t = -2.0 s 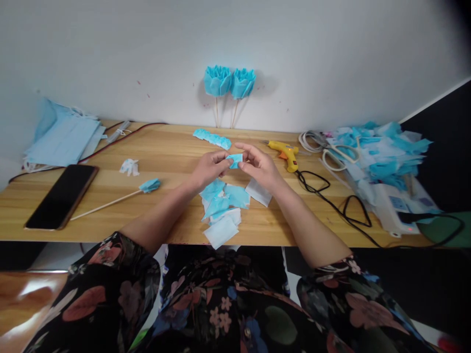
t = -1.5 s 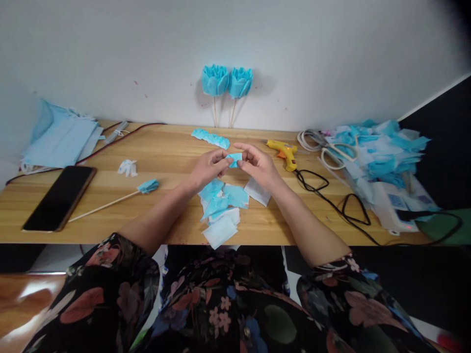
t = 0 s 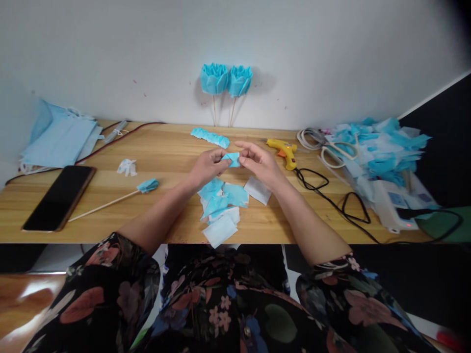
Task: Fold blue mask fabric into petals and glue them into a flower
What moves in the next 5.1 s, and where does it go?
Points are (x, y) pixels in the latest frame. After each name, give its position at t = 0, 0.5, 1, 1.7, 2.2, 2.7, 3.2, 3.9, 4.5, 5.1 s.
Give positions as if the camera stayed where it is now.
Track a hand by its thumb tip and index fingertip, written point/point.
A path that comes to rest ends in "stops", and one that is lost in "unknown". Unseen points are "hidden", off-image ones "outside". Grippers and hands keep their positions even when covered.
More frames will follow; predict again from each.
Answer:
right hand: (238, 160)/(232, 146) (237, 162)/(230, 147) (238, 162)/(230, 147) (237, 162)/(229, 147) (250, 147)/(245, 138) (237, 160)/(237, 162) (292, 120)/(279, 136) (234, 163)/(237, 169) (247, 148)/(242, 144) (238, 160)/(232, 150)

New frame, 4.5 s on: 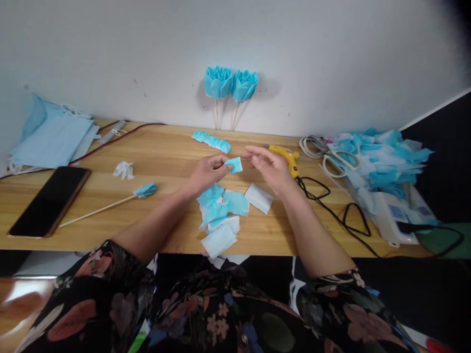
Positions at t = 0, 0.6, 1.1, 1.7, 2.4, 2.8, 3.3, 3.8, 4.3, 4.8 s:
right hand: (250, 156)/(245, 151) (240, 167)/(234, 157) (239, 170)/(232, 159) (241, 166)/(235, 154) (240, 168)/(234, 157) (240, 168)/(234, 157) (242, 164)/(235, 154) (238, 170)/(232, 157) (244, 162)/(236, 152) (240, 166)/(235, 155)

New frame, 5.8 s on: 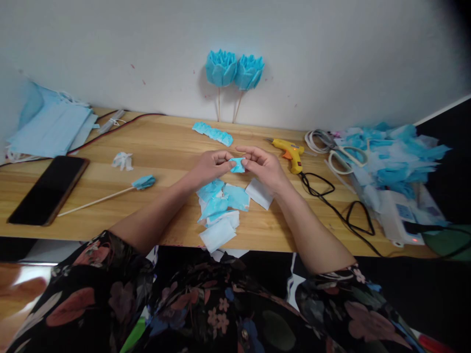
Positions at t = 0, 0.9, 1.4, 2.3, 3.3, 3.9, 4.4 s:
small folded blue fabric petal: (237, 165) (236, 163) (235, 160) (234, 161) (238, 155) stops

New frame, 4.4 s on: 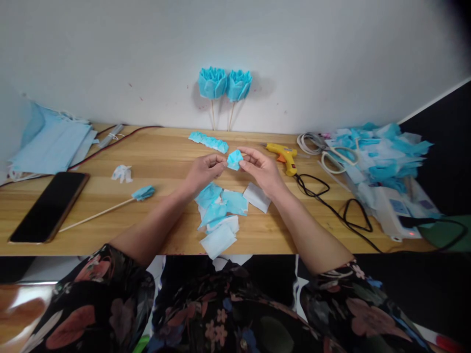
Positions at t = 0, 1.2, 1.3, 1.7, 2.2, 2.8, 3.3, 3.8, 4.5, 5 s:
small folded blue fabric petal: (235, 160) (232, 161) (233, 162) (234, 164) (256, 150) (234, 161) stops
yellow hot glue gun: (284, 155) (284, 155) (284, 155) (284, 155) (284, 155) (284, 155) (283, 154) (312, 150) (250, 146) (242, 156)
strip of joined blue petals: (208, 142) (208, 142) (208, 142) (208, 142) (208, 142) (208, 142) (212, 144) (205, 146) (201, 149) (201, 149)
left hand: (230, 164)/(226, 167) (235, 170)/(227, 173) (235, 171)/(226, 173) (236, 172)/(224, 178) (218, 151)/(214, 159) (207, 147)/(208, 158) (207, 148)/(216, 141) (209, 152)/(218, 149) (201, 164)/(210, 163) (204, 167)/(209, 170)
right hand: (238, 162)/(235, 150) (242, 156)/(234, 148) (241, 157)/(234, 148) (235, 164)/(232, 151) (259, 146)/(257, 143) (294, 145)/(290, 147) (282, 163)/(288, 161) (292, 158)/(294, 160) (243, 156)/(241, 157) (240, 164)/(238, 170)

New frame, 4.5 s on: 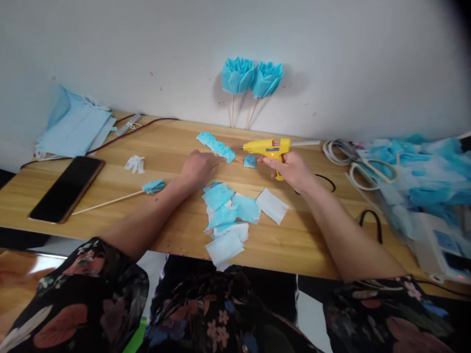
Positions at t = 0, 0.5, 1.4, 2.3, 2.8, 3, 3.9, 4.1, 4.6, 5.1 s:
small folded blue fabric petal: (250, 161) (250, 161) (250, 161) (250, 161) (250, 161) (250, 161) (250, 161) (250, 161) (240, 164) (234, 161)
yellow hot glue gun: (271, 149) (260, 159) (261, 157) (261, 161) (256, 162) (255, 163) (304, 160) (314, 159) stops
right hand: (261, 159)/(258, 159) (256, 167)/(253, 173) (257, 164)/(254, 170) (256, 168)/(256, 150) (253, 170)/(248, 157) (251, 170)/(248, 156) (284, 154)/(281, 157) (254, 154)/(249, 157) (243, 156)/(245, 159) (240, 157)/(242, 159)

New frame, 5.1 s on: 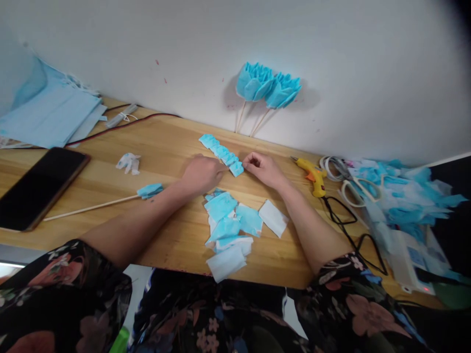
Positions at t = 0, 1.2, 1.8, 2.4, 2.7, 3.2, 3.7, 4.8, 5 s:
right hand: (243, 165)/(245, 167) (244, 165)/(243, 168) (241, 165)/(229, 158) (249, 161)/(237, 152) (245, 163)/(233, 155) (253, 157)/(244, 148) (245, 160)/(236, 156) (244, 160)/(235, 149) (240, 161)/(233, 150)

